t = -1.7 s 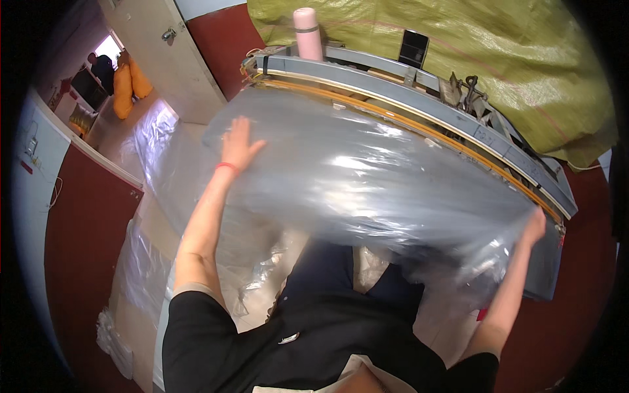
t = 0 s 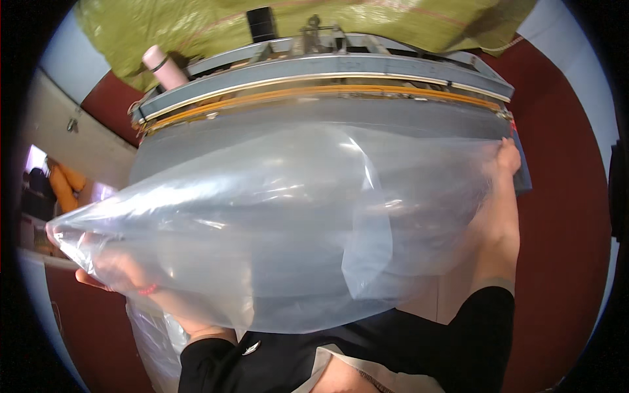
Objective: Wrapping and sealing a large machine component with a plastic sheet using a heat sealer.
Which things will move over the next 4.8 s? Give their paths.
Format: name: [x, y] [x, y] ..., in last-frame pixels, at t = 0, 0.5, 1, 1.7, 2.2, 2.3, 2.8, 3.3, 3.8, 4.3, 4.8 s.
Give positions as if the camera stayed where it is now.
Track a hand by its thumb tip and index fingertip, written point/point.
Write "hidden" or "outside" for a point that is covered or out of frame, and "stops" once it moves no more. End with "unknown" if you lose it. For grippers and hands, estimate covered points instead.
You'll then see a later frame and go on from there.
clear plastic sheet: [295, 221] [283, 213] [293, 190] [296, 201] [301, 202] [303, 202] [333, 173] [341, 161] [311, 177] [284, 196] [324, 214]
left hand: [113, 276]/[109, 270] [99, 232]/[106, 225] [197, 177]/[193, 153] [214, 169]/[207, 151] [213, 142]/[208, 141] [212, 141]/[207, 140] [181, 121]/[182, 125] [174, 118]/[176, 125] [175, 128]/[173, 126] [169, 190]/[162, 180] [236, 267]/[235, 260]
right hand: [505, 139]/[507, 144] [507, 138]/[510, 145] [508, 139]/[511, 146] [516, 141]/[514, 147] [554, 165]/[551, 161] [551, 165]/[548, 161] [501, 114]/[500, 115] [493, 107]/[493, 111] [428, 66]/[435, 60] [410, 116]/[414, 120] [493, 146]/[498, 149]

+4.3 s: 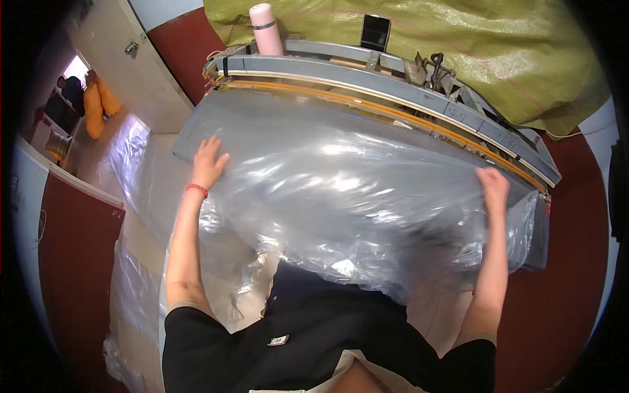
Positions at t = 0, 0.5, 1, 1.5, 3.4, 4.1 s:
clear plastic sheet: [354, 206] [376, 234] [359, 227] [358, 221] [391, 194] [390, 210]
left hand: [227, 154]/[222, 140] [271, 255]/[272, 249] [199, 174]/[199, 171] [287, 190]/[293, 163] [264, 84]/[263, 89] [281, 114]/[282, 118]
right hand: [480, 174]/[481, 178] [528, 221]/[530, 225] [527, 221]/[529, 226] [528, 223]/[529, 229] [526, 175]/[526, 179] [547, 249]/[541, 252]

